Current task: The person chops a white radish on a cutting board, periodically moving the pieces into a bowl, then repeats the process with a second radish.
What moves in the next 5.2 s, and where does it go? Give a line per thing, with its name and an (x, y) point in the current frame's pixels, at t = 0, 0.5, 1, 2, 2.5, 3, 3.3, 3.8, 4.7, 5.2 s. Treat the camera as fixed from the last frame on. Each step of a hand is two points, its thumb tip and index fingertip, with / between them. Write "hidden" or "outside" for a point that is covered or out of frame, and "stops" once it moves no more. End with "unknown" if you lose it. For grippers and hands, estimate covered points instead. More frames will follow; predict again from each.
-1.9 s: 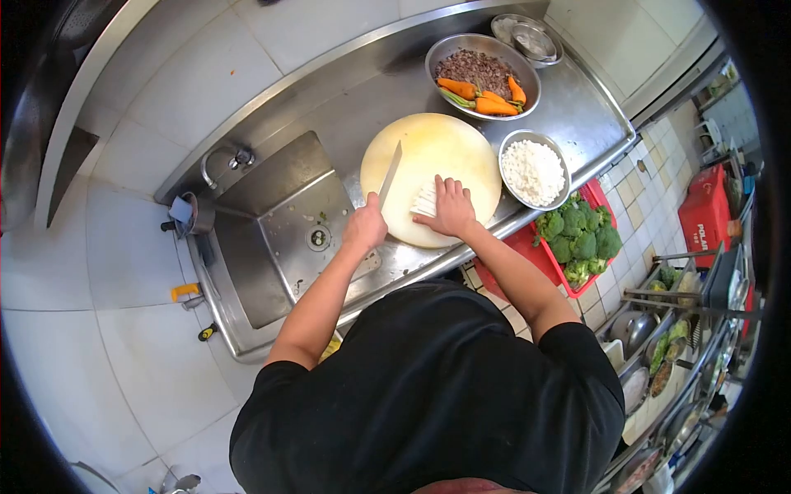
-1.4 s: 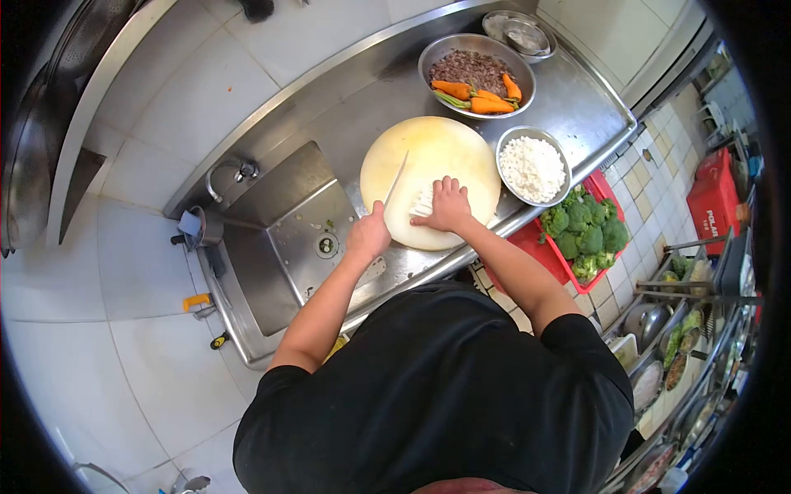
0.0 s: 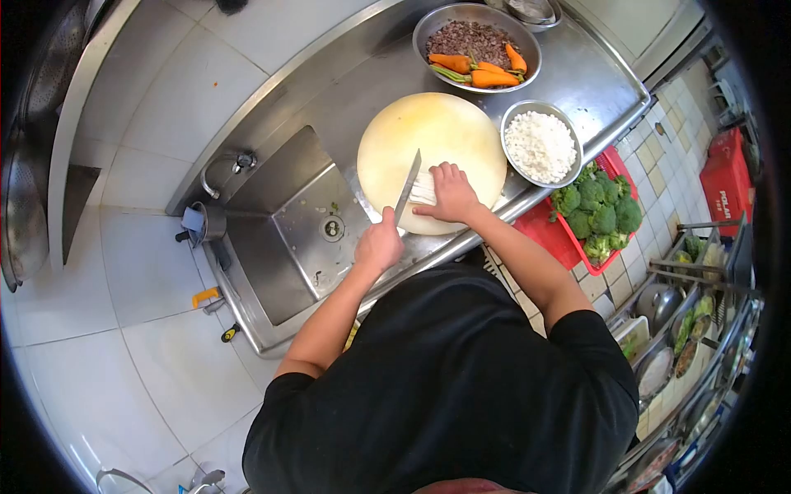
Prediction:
steel cleaver: (408, 185) (409, 184) (406, 184) (406, 189) (415, 173) (419, 175) (416, 188) (422, 183) (428, 178) (431, 183)
bunch of white radish pieces: (428, 189) (428, 188) (429, 188) (425, 194) (423, 194) (426, 195) (428, 197) (431, 200) (435, 200) (439, 203)
left hand: (391, 233)/(388, 221) (392, 232)/(390, 220) (391, 232)/(388, 220) (392, 234)/(385, 228) (400, 216)/(394, 208) (406, 217)/(399, 210) (399, 236)/(393, 225) (407, 228)/(399, 221) (413, 218)/(406, 210) (420, 223)/(411, 215)
right hand: (418, 206)/(436, 172) (441, 180)/(457, 158) (426, 213)/(438, 166) (420, 207)/(422, 187) (423, 207)/(421, 185) (425, 207)/(424, 185) (430, 205)/(429, 188) (433, 204)/(432, 189) (435, 204)/(434, 190) (435, 210)/(438, 187)

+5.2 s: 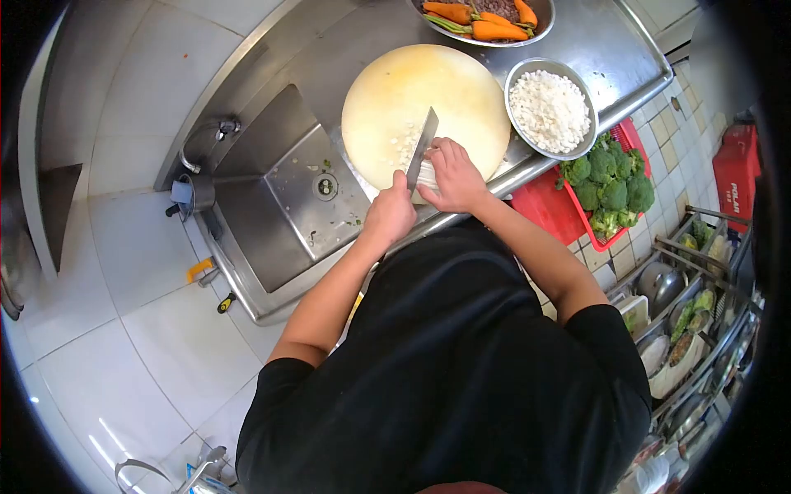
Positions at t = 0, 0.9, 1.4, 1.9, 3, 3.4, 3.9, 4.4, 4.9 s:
steel cleaver: (421, 148) (411, 157) (422, 137) (425, 138) (428, 139) (424, 159) (435, 154) (445, 139) (443, 148)
bunch of white radish pieces: (430, 172) (435, 154) (441, 153) (439, 155) (443, 157) (442, 157) (448, 160) stops
left hand: (408, 194)/(400, 184) (393, 194)/(385, 183) (400, 184)/(397, 170) (403, 185)/(400, 172) (406, 182)/(398, 174) (404, 198)/(396, 187) (414, 192)/(407, 184) (424, 178)/(415, 167) (417, 189)/(409, 177)
right hand: (425, 179)/(430, 154) (430, 168)/(434, 141) (432, 169)/(443, 136) (432, 164)/(442, 139) (441, 161)/(445, 143) (440, 163)/(443, 149) (449, 163)/(451, 151) (452, 163)/(456, 152) (456, 160)/(460, 149)

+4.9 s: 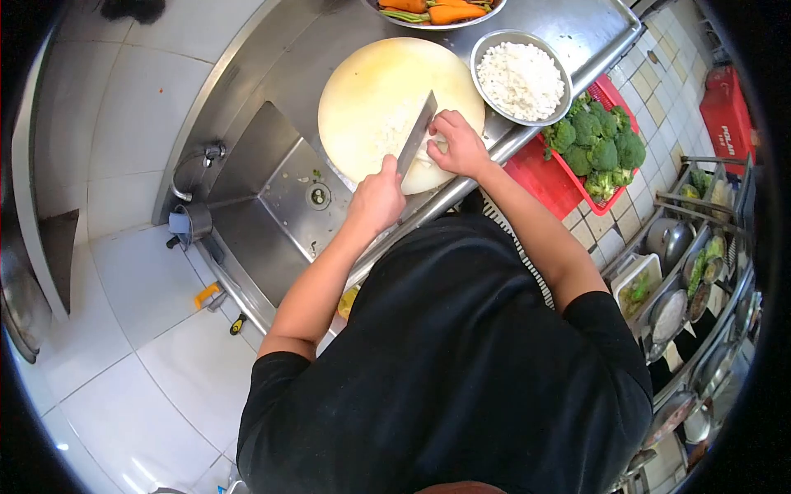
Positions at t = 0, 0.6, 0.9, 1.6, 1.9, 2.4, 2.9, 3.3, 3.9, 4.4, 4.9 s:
steel cleaver: (417, 135) (421, 139) (428, 120) (421, 130) (417, 136) (406, 153) (384, 142) stops
bunch of white radish pieces: (431, 144) (432, 147) (431, 147) (425, 168) (425, 163) (422, 156) (401, 156) (394, 159) stops
left hand: (398, 179)/(389, 169) (406, 180)/(395, 171) (413, 164)/(405, 156) (406, 170)/(395, 162) (401, 176)/(392, 166) (386, 193)/(378, 185) (369, 182)/(361, 171) (369, 189)/(363, 179) (369, 182)/(363, 174) (367, 182)/(362, 174) (373, 188)/(367, 180)
right hand: (433, 145)/(435, 134) (436, 142)/(438, 134) (436, 142)/(438, 132) (420, 187)/(426, 156) (420, 180)/(427, 155) (420, 173)/(423, 159) (400, 175)/(403, 150) (398, 179)/(398, 147) (391, 175)/(394, 147) (407, 173)/(399, 143) (403, 172)/(398, 159)

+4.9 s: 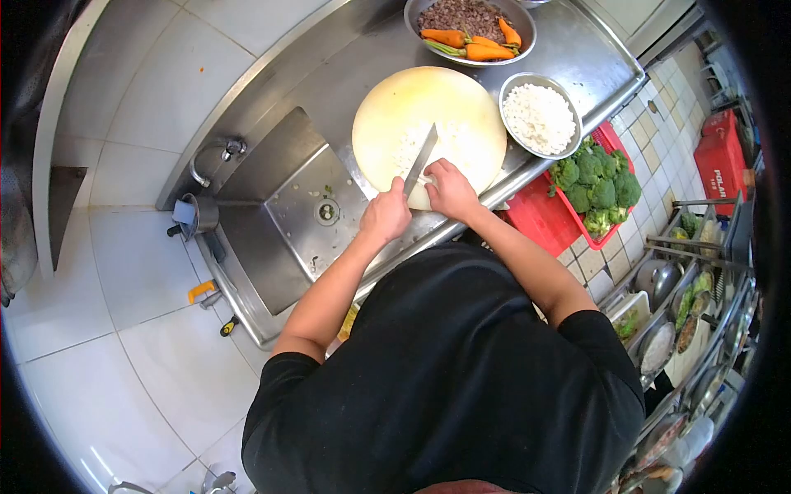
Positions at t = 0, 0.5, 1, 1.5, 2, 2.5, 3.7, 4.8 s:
steel cleaver: (420, 159) (423, 164) (429, 172) (421, 156) (423, 147) (372, 171) (399, 171) (411, 179)
bunch of white radish pieces: (425, 170) (426, 166) (426, 166) (431, 163) (423, 160) (421, 152) (422, 141) (422, 141)
left hand: (404, 197)/(398, 190) (404, 204)/(398, 195) (413, 212)/(405, 205) (407, 192)/(399, 185) (394, 196)/(382, 181) (351, 216)/(337, 213) (368, 186)/(357, 186) (388, 217)/(381, 213)
right hand: (431, 187)/(428, 174) (433, 184)/(432, 179) (441, 188)/(436, 183) (439, 179)/(433, 177) (377, 161)/(377, 111) (436, 92)/(438, 77) (445, 151)/(452, 151) (425, 185)/(423, 184)

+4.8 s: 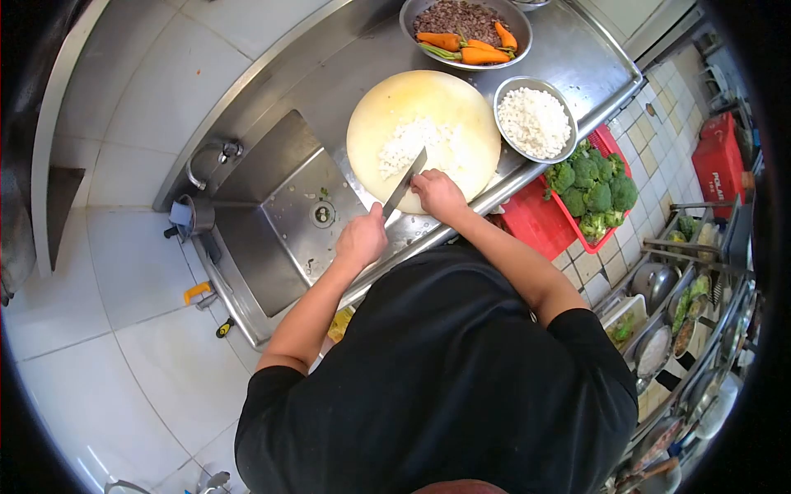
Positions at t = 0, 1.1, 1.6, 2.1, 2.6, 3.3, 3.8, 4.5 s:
steel cleaver: (404, 183) (410, 177) (414, 182) (397, 162) (386, 157) (370, 180) (405, 197) (406, 178)
left hand: (381, 221)/(374, 217) (387, 215)/(381, 208) (392, 216)/(385, 211) (382, 191)/(385, 193) (372, 204)/(372, 185) (351, 225)/(345, 203) (382, 231)/(378, 226) (384, 212)/(379, 207)
right hand: (418, 189)/(416, 187) (431, 185)/(420, 176) (431, 184)/(426, 179) (399, 159)/(408, 133) (425, 115)/(431, 96) (419, 127)/(421, 112) (450, 191)/(471, 144) (446, 177)/(456, 151)

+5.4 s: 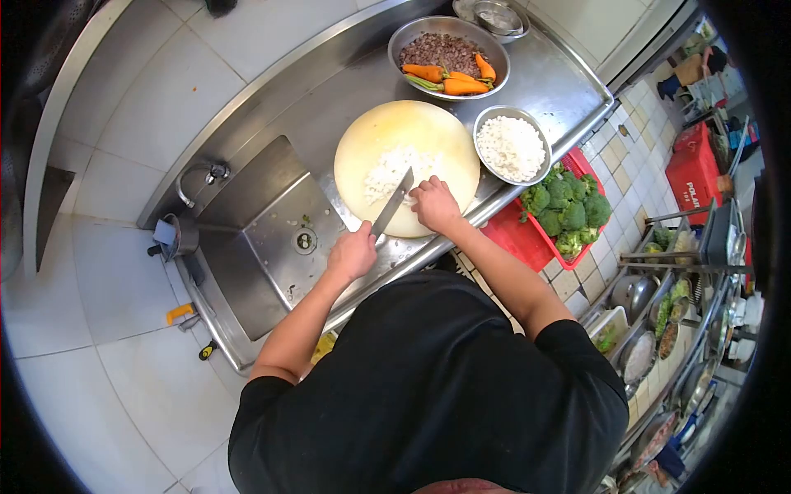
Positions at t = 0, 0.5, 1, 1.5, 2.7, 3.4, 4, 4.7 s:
steel cleaver: (392, 204) (389, 205) (384, 203) (396, 204) (393, 200) (396, 205) (405, 205) (408, 205)
left hand: (372, 238)/(366, 233) (366, 239)/(361, 233) (365, 238)/(358, 234) (381, 241)/(374, 238) (373, 245)/(367, 240) (377, 242)/(370, 238) (385, 241)/(379, 239) (389, 242)/(381, 238)

